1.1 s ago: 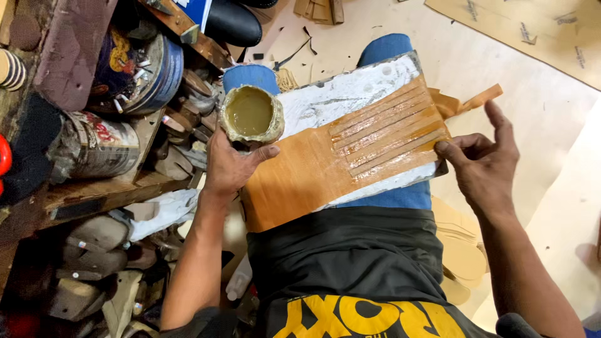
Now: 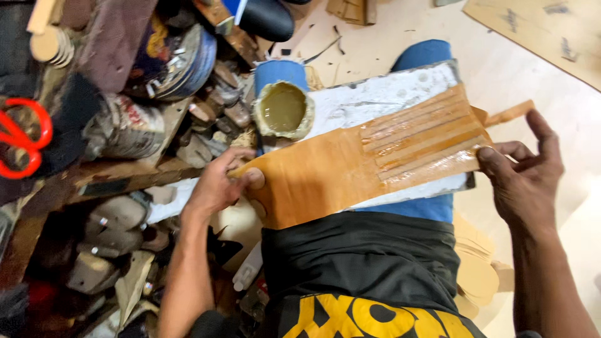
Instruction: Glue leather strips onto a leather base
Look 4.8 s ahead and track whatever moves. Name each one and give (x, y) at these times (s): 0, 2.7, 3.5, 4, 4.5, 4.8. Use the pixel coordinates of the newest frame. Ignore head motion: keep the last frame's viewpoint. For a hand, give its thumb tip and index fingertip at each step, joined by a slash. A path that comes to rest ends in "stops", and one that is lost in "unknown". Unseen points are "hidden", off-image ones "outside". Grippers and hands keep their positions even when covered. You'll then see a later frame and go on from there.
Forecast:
wide tan leather base sheet: (362, 161) (386, 141) (372, 158) stops
left hand: (255, 171)/(255, 155) outside (312, 158)/(311, 150) (277, 163)/(281, 158) (335, 186)/(326, 146) (345, 179)/(328, 139)
right hand: (484, 148)/(527, 115) (499, 120)/(505, 114) (406, 115)/(423, 68) (399, 113)/(415, 68) (397, 116)/(416, 70) (421, 102)/(427, 68)

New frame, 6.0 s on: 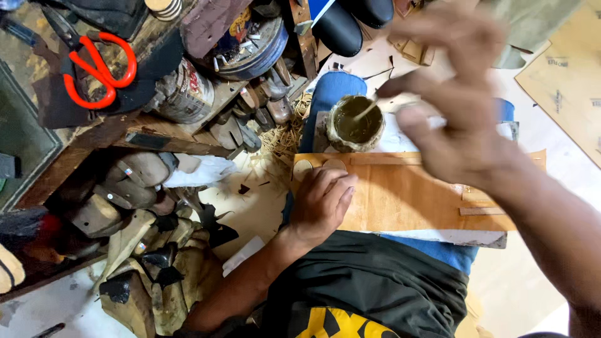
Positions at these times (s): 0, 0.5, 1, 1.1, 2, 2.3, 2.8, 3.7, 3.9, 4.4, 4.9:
thin tan leather strip: (394, 161) (403, 164) (412, 167) (412, 168) (417, 172) (414, 172) (391, 173) (387, 172) (393, 172) stops
left hand: (352, 186)/(355, 175) (367, 172)/(371, 157) (379, 167)/(374, 167) (381, 168)/(374, 170) (376, 183)/(382, 170) (375, 183)/(379, 171) (370, 189)/(371, 174) (356, 179)/(358, 164) (362, 173)/(361, 167) (362, 171)/(360, 168) (361, 169)/(355, 172)
right hand: (392, 122)/(379, 101) (385, 153)/(378, 123) (449, 167)/(451, 121) (442, 174)/(437, 132) (462, 204)/(474, 165) (441, 204)/(462, 172) (385, 206)/(403, 169) (368, 207)/(399, 154) (362, 198)/(376, 159) (385, 182)/(424, 137) (406, 182)/(418, 139)

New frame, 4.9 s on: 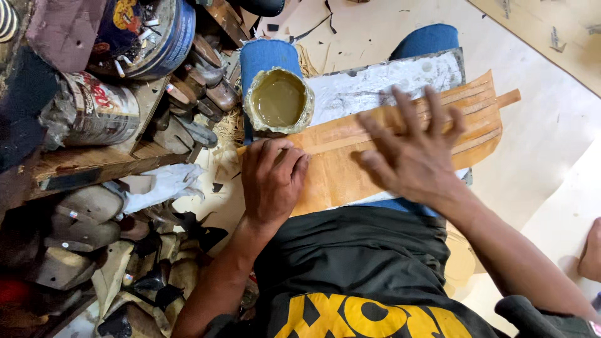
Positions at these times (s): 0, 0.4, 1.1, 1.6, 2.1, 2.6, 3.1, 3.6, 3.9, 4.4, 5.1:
thin tan leather strip: (338, 144) (348, 140) (351, 127) (350, 129) (361, 126) (353, 128) stops
left hand: (305, 150)/(300, 156) (308, 153)/(305, 149) (305, 150)/(308, 144) (307, 148)/(308, 144) (306, 145)/(308, 142) (306, 147)/(308, 143) (304, 147)/(306, 140) (303, 148)/(306, 140) (300, 147)/(305, 139) (353, 166)/(354, 142) (383, 186)/(370, 136)
right hand: (354, 152)/(355, 101) (404, 134)/(400, 114) (413, 112)/(409, 112) (413, 118)/(405, 110) (459, 115)/(447, 97) (425, 123)/(424, 79) (418, 131)/(430, 80) (422, 133)/(430, 84) (426, 134)/(431, 92) (423, 135)/(427, 93) (427, 132)/(434, 90)

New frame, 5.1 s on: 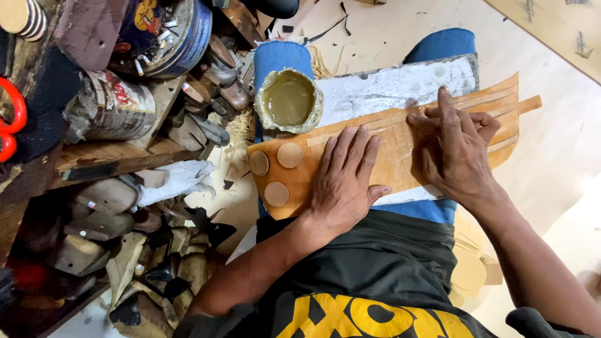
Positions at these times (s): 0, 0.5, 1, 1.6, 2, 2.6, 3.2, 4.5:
left hand: (389, 190)/(377, 139) (389, 187)/(377, 139) (391, 189)/(381, 143) (357, 189)/(338, 140) (354, 185)/(330, 140) (339, 183)/(316, 140) (263, 166)/(264, 154) outside
right hand: (436, 137)/(442, 95) (478, 124)/(514, 64) (421, 144)/(439, 92) (419, 145)/(439, 89) (386, 153)/(387, 109) (417, 141)/(452, 90) (492, 114)/(548, 75) (464, 113)/(500, 78)

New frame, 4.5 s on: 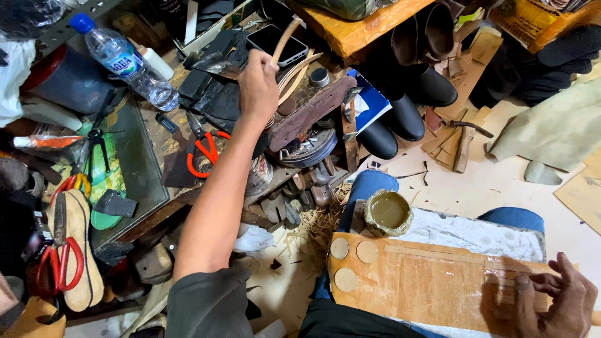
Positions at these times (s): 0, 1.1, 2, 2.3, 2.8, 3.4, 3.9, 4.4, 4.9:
thin tan leather strip: (283, 42) (448, 277) (413, 276) (416, 277) (440, 275) (424, 277) (410, 281) (409, 283) (428, 274)
left hand: (270, 61)/(272, 65) (407, 289)/(413, 284) (400, 279)/(413, 274) (402, 282)/(410, 271) (409, 282)/(412, 270) (406, 283)/(406, 264) (381, 280)/(381, 261) (370, 278)/(378, 262) (389, 280)/(388, 273)
right hand: (529, 275)/(562, 256) (498, 280)/(549, 249) (379, 227)/(394, 203) (399, 229)/(409, 214) (486, 314)/(489, 272) (431, 305)/(433, 270) (400, 299)/(389, 277) (389, 302)/(383, 274) (460, 298)/(473, 274)

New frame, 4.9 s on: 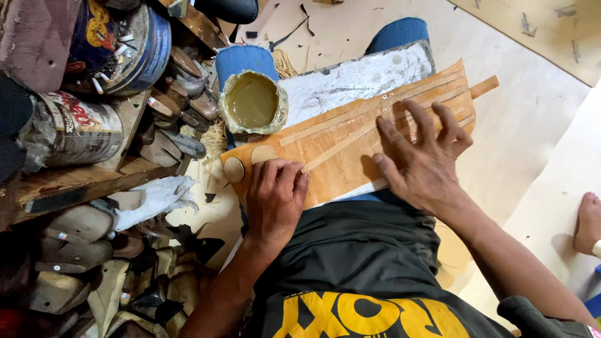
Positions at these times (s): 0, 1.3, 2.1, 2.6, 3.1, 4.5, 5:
thin tan leather strip: (340, 146) (318, 162) (341, 161) (336, 153) (329, 139) stops
left hand: (305, 173)/(301, 167) (291, 183)/(289, 174) (290, 178)/(295, 177) (283, 166)/(285, 171) (279, 159)/(275, 178) (285, 155)/(279, 173) (286, 156)/(279, 173)
right hand: (376, 155)/(381, 121) (295, 135)/(297, 114) (380, 145)/(390, 102) (390, 130)/(395, 74) (411, 93)/(414, 45) (382, 117)/(383, 56) (382, 119)/(382, 61)

